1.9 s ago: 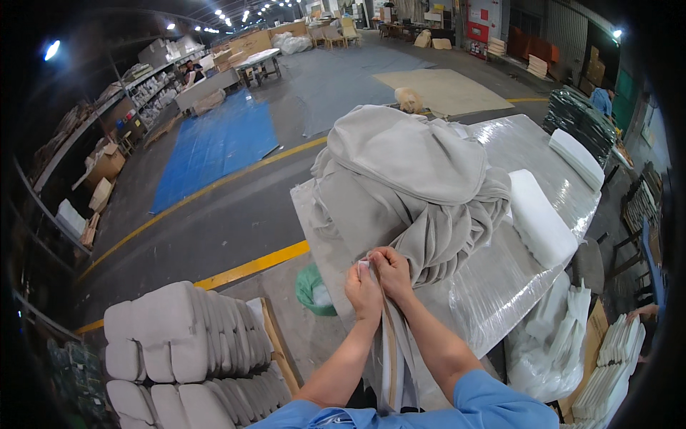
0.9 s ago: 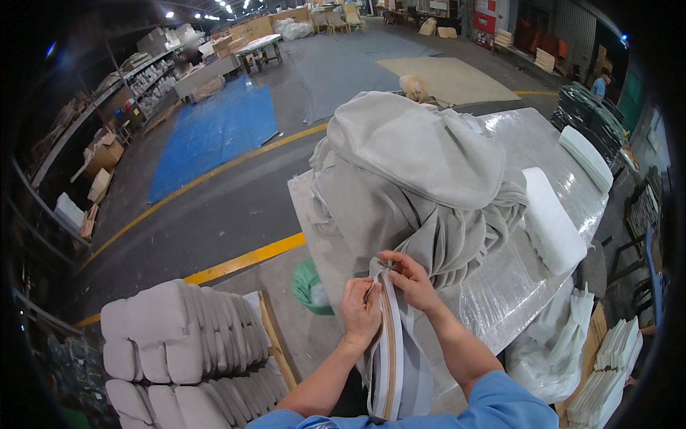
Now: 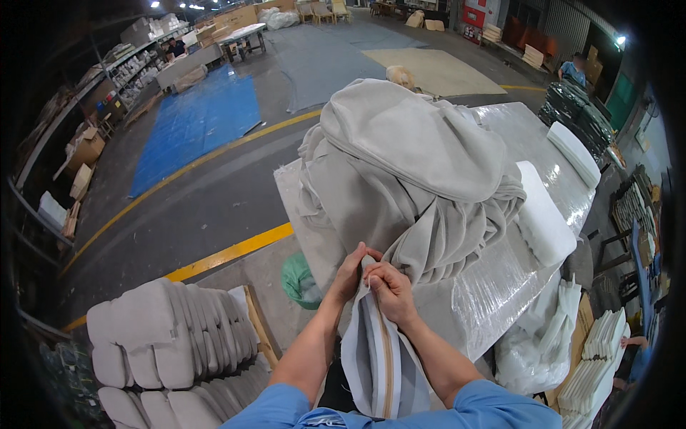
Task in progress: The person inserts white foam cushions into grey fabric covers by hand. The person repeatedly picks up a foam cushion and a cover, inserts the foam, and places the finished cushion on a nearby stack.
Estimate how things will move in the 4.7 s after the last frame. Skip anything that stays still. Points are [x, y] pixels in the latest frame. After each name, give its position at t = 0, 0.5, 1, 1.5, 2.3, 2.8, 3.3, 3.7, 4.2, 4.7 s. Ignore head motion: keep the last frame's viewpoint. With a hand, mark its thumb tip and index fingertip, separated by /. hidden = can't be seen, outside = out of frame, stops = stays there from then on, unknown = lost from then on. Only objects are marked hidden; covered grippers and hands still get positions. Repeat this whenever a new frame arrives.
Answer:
grey fabric-covered foam cushion: [381, 349] [386, 346] [394, 341] [451, 348] [449, 350] [445, 341] [440, 346] [448, 352] [436, 340] [449, 352]
left hand: [363, 241]/[380, 255] [351, 256]/[364, 255] [289, 292]/[304, 289] [382, 373]/[394, 364] [498, 305]/[503, 294] [513, 270]/[506, 284] [521, 281]/[515, 289] [513, 287]/[512, 293] [510, 278]/[505, 286] [508, 297]/[505, 299]
right hand: [371, 276]/[370, 282] [458, 336]/[448, 328] [474, 364]/[449, 357] [530, 296]/[511, 287] [523, 293]/[505, 290] [523, 298]/[506, 285] [531, 303]/[511, 292] [536, 298]/[526, 290] [512, 315]/[502, 299] [528, 315]/[513, 302]

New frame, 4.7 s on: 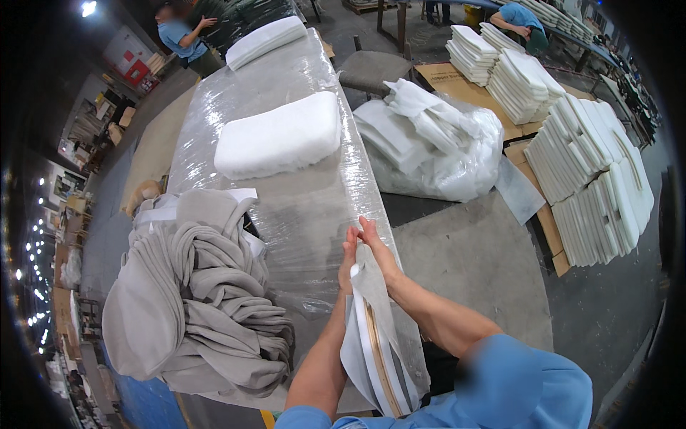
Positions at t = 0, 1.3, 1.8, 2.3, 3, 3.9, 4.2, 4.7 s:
grey fabric-covered foam cushion: [377, 335] [364, 343] [365, 336] [357, 338] [332, 414] [321, 416] [324, 404] [344, 395]
left hand: [340, 241]/[351, 227] [321, 246]/[333, 231] [336, 250]/[314, 242] [337, 264]/[315, 253] [342, 411]/[295, 368] outside outside outside
right hand: [374, 219]/[358, 220] [332, 258]/[333, 232] [329, 229]/[324, 247] [333, 241]/[326, 254] [295, 378]/[297, 366] [337, 323]/[336, 320] [344, 293]/[337, 304] [334, 316]/[315, 306]

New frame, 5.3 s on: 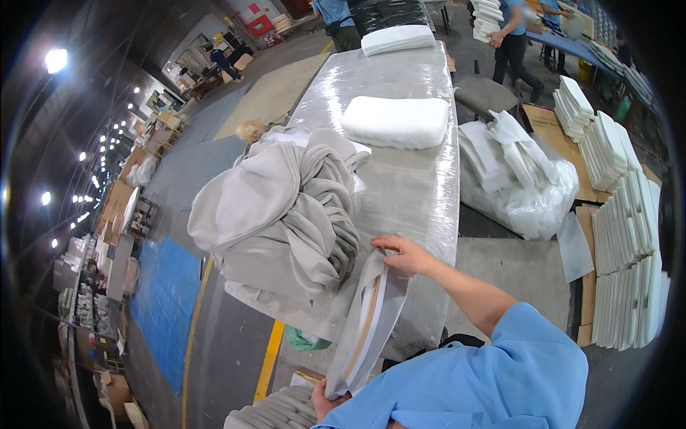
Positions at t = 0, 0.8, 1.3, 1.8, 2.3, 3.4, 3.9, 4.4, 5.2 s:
grey fabric-covered foam cushion: [367, 322] [361, 321] [367, 317] [365, 320] [368, 317] [392, 336] [403, 334] [405, 329] [390, 325]
left hand: [323, 380]/[333, 377] [325, 374]/[335, 371] [331, 374]/[340, 369] [328, 373]/[337, 369] [331, 370]/[337, 366] [325, 376]/[337, 370] [366, 335]/[352, 328] [368, 318]/[365, 322] [347, 328]/[346, 329]
right hand: [384, 262]/[370, 242] [376, 258]/[370, 248] [387, 245]/[386, 242] [378, 248]/[377, 241] [375, 253]/[382, 247] [448, 266]/[442, 280] [403, 281]/[410, 278] [404, 275]/[409, 274] [413, 263]/[411, 260]

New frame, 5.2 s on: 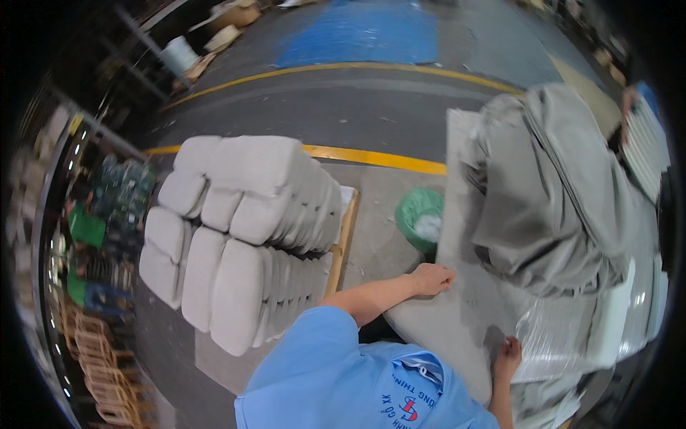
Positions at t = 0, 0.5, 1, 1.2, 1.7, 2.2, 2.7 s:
grey fabric-covered foam cushion: [450, 327] [449, 327] [434, 312] [354, 266] [222, 211] [227, 211] [228, 175]
left hand: [450, 283]/[446, 279] [403, 263]/[420, 287] [367, 311]/[381, 289] [343, 304]/[352, 277] [233, 227]/[240, 225] [242, 227]/[240, 228] [278, 237]/[272, 208]
right hand: [507, 345]/[509, 341] [484, 377]/[496, 363] [506, 312]/[520, 290] [352, 247]/[358, 207] [198, 197]/[190, 181] [375, 226]/[375, 225] [366, 276]/[372, 273]

